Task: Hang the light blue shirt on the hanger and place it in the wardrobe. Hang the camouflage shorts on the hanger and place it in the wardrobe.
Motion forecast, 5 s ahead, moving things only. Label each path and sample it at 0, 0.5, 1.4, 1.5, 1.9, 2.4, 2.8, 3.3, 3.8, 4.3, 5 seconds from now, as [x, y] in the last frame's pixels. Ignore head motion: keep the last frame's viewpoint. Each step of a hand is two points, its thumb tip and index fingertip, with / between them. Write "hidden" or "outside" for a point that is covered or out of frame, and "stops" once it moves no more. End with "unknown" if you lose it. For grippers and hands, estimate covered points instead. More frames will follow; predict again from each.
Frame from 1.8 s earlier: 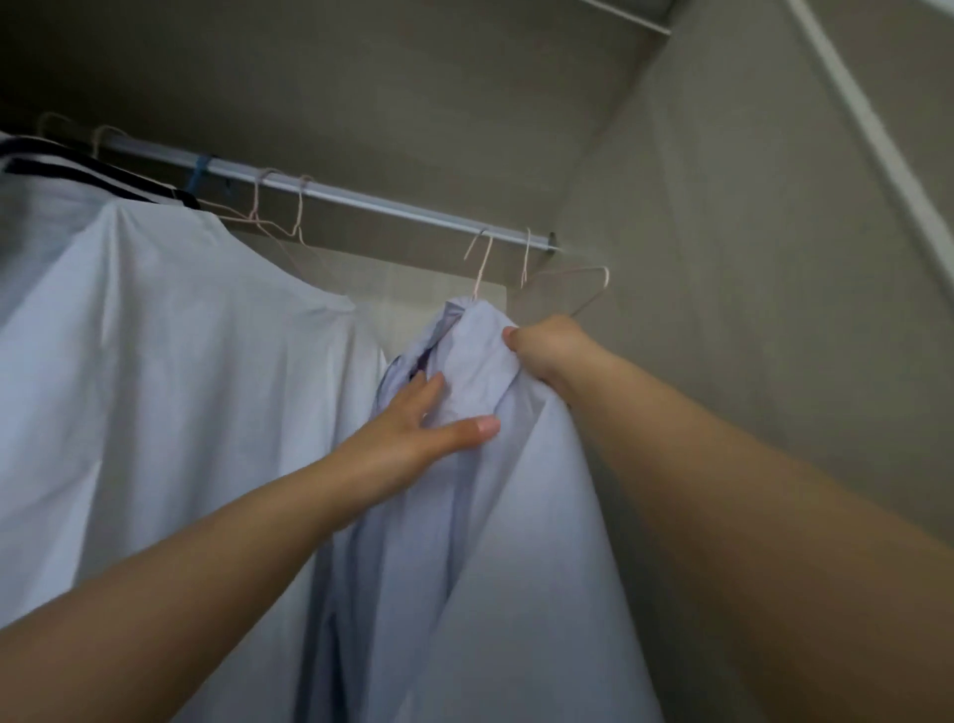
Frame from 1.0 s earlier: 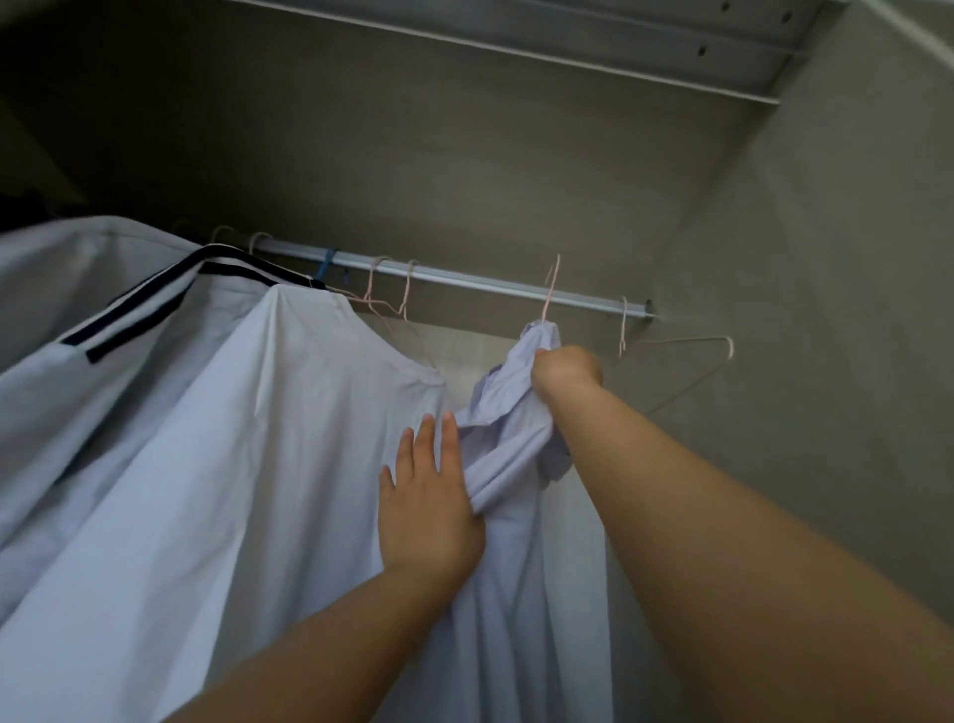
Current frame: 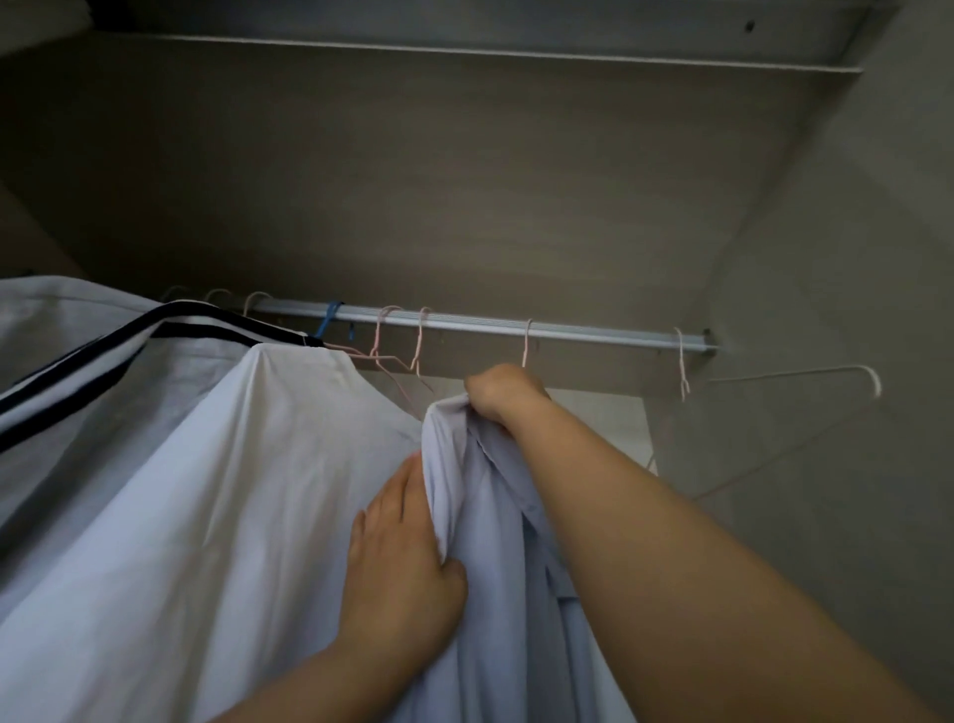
light blue hooded shirt: [499, 574] [484, 590] outside outside outside outside hidden hidden hidden hidden hidden
left hand: [450, 557]/[426, 437] [421, 539]/[418, 421] outside unknown
right hand: [477, 383]/[479, 401] [464, 413]/[488, 401] outside outside unknown

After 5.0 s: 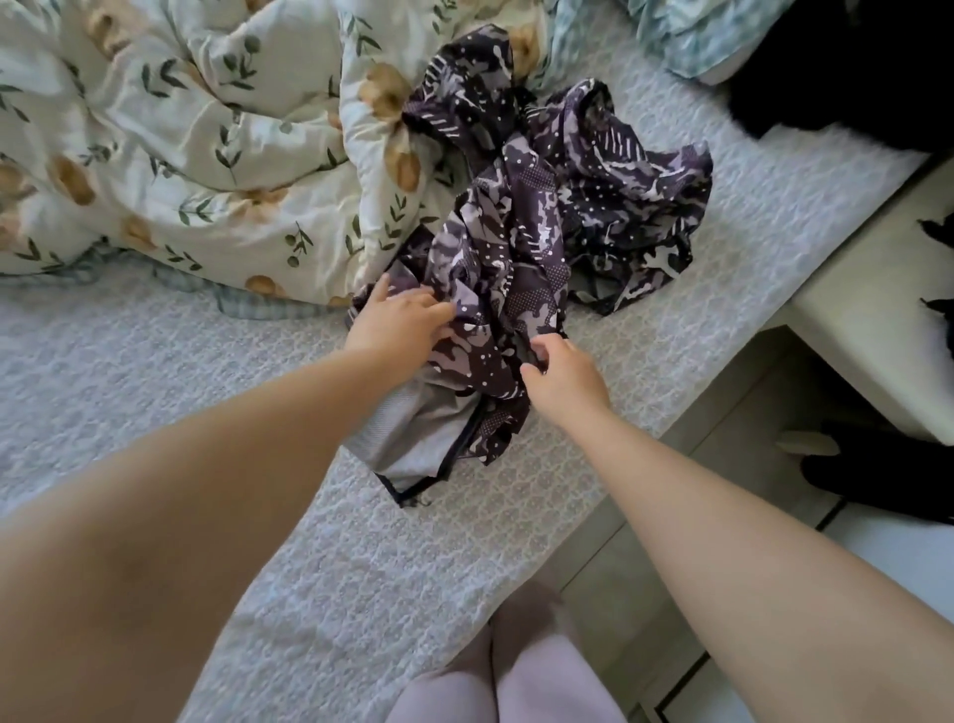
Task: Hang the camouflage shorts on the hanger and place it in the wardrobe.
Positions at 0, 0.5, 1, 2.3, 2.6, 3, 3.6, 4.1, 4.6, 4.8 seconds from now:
camouflage shorts with grey lining: [514, 261] [501, 310] [507, 318] [542, 403] [560, 435] [581, 429] [594, 461] [650, 455] [610, 380] [616, 382]
left hand: [446, 320]/[448, 317] [502, 441]/[495, 436] [511, 242]/[479, 297] [501, 338]/[491, 379] [525, 311]/[557, 305] [683, 317]/[666, 263] [694, 416]/[630, 163] outside/[905, 312] unknown
right hand: [526, 358]/[533, 334] [540, 280]/[580, 309] [492, 369]/[492, 377] [907, 318]/[854, 247] [930, 391]/[855, 347] [841, 242]/[775, 306] [852, 256]/[786, 237] outside outside unknown

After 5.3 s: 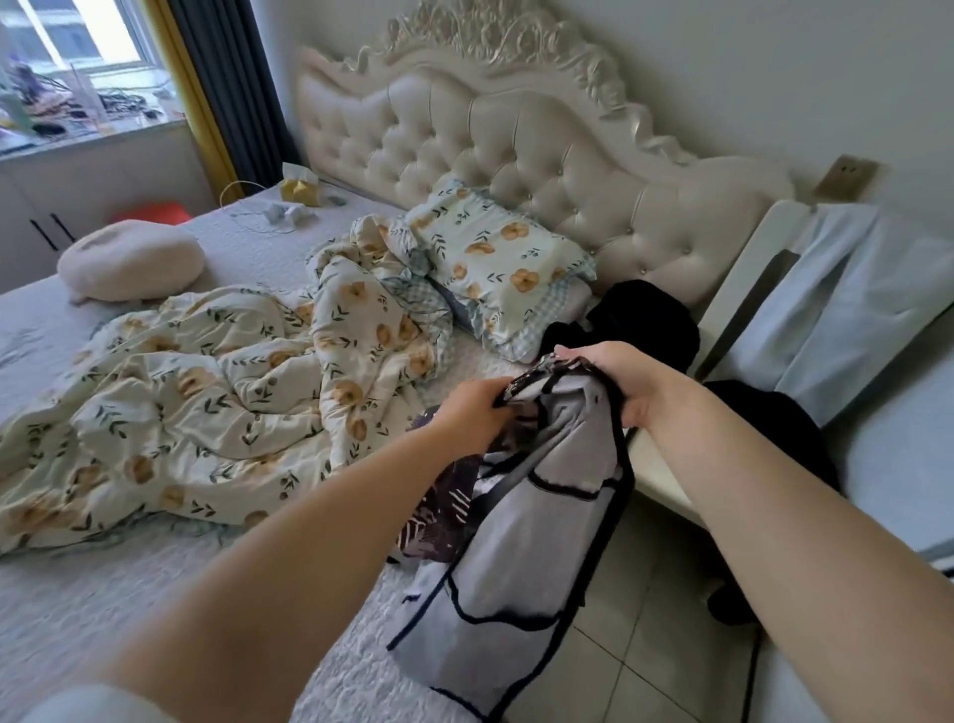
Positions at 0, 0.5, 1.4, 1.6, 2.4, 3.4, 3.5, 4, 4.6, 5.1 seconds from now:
camouflage shorts with grey lining: [514, 514] [505, 515] [518, 511] [539, 532] [525, 521] [515, 537] [513, 531] [549, 519] [542, 527] [525, 513]
left hand: [524, 410]/[525, 405] [508, 332]/[512, 362] [511, 403]/[506, 341] [546, 436]/[517, 387] [535, 415]/[527, 400] [525, 404]/[513, 424] [515, 394]/[505, 394] [510, 426]/[507, 419] [516, 414]/[513, 356] [450, 349]/[464, 359]
right hand: [549, 350]/[530, 387] [519, 391]/[514, 369] [557, 365]/[533, 385] [566, 363]/[538, 389] [541, 413]/[537, 409] [521, 425]/[537, 424] [525, 411]/[557, 425] [565, 391]/[591, 414] [593, 412]/[619, 413] [598, 425]/[609, 381]

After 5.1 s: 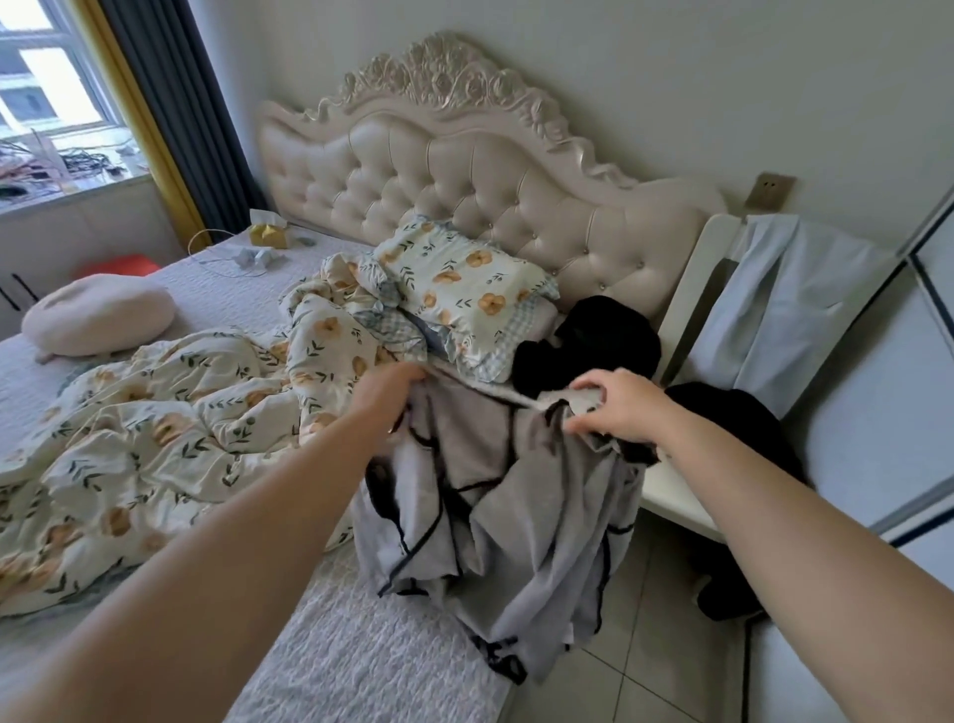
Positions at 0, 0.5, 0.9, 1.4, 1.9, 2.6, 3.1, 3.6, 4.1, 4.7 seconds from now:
camouflage shorts with grey lining: [499, 514] [543, 527] [564, 526] outside outside hidden hidden hidden hidden hidden
left hand: [418, 368]/[431, 376] [354, 348]/[386, 359] [469, 296]/[488, 309] outside unknown
right hand: [558, 426]/[567, 386] [697, 450]/[684, 451] [736, 288]/[717, 343] outside/[916, 369] unknown

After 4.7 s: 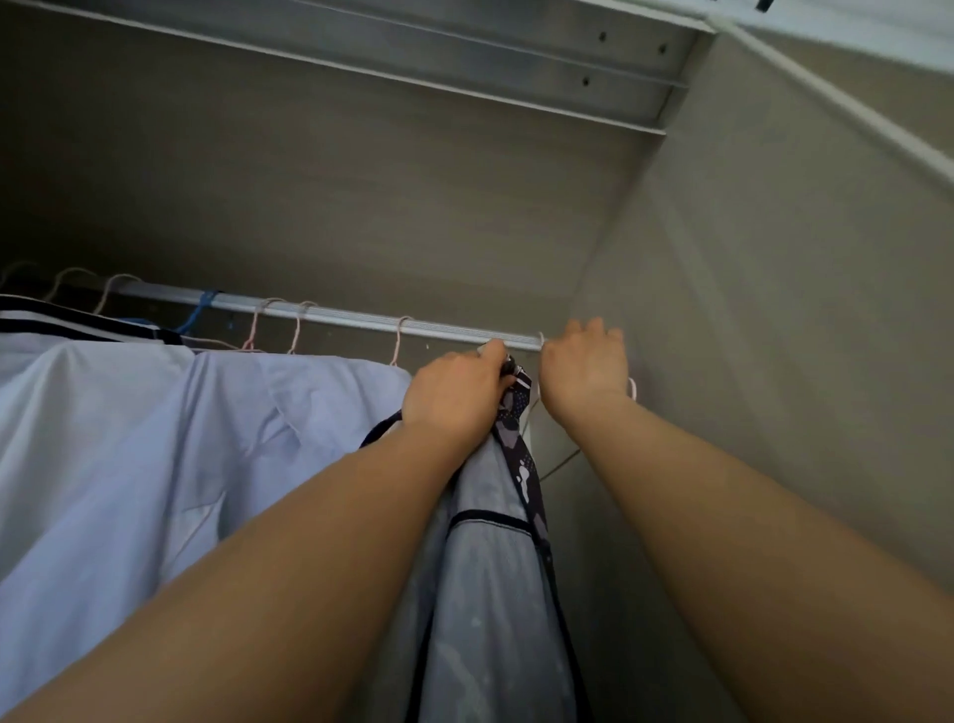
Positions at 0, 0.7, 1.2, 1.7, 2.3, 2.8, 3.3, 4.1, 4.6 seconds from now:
camouflage shorts with grey lining: [492, 559] [463, 573] [431, 677] outside hidden hidden hidden hidden outside
pink wire hanger: [555, 425] [555, 395] [543, 525] [588, 713] outside outside outside outside outside
left hand: [508, 366]/[486, 359] [479, 399]/[460, 400] [458, 462]/[433, 459] outside/[383, 722] outside outside outside outside unknown
right hand: [557, 353]/[555, 346] [589, 392]/[589, 389] [563, 489]/[588, 495] [617, 608]/[602, 626] outside outside outside outside outside

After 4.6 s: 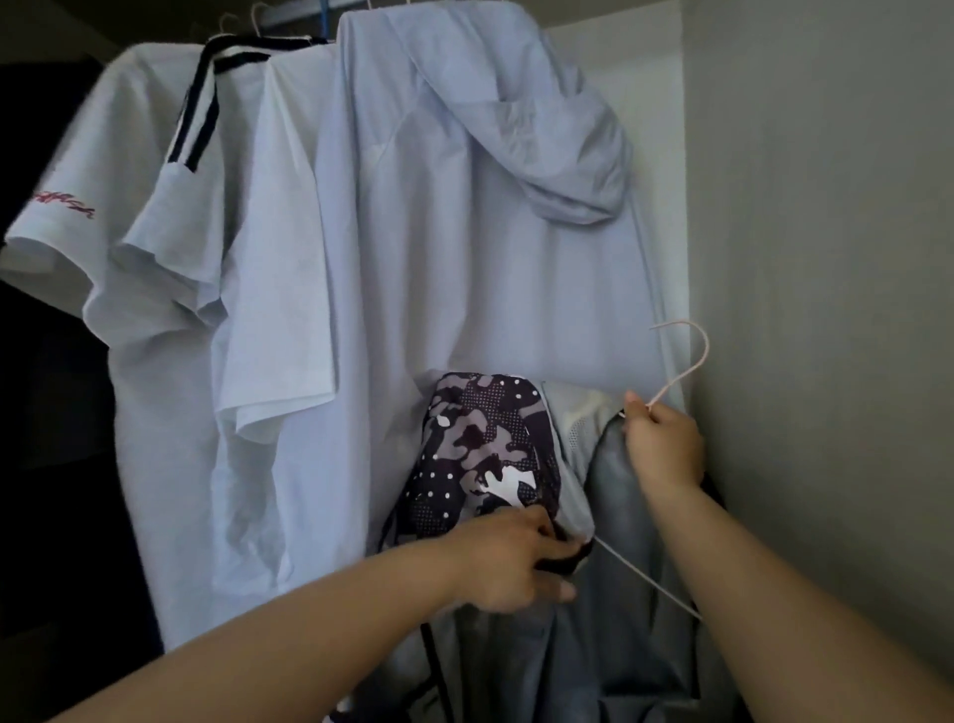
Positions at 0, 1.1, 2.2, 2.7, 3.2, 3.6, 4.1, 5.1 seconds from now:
camouflage shorts with grey lining: [544, 529] [522, 587] [489, 543] [490, 543] [513, 510] [538, 499] [554, 462] [556, 473]
pink wire hanger: [614, 462] [522, 399] [454, 423] [468, 379] [496, 358] [503, 327] [565, 284] [551, 320]
left hand: [577, 586]/[582, 547] [494, 356]/[468, 393] [431, 371]/[418, 388] [440, 339]/[420, 371] [478, 335]/[458, 370] [476, 308]/[465, 349] [449, 242]/[458, 285] [489, 299]/[470, 329]
right hand: [629, 392]/[621, 425] [684, 412]/[674, 409] [614, 325]/[590, 347] [563, 327]/[572, 353] [590, 232]/[602, 280] [520, 311]/[544, 344] [597, 266]/[606, 295] [593, 198]/[624, 249]

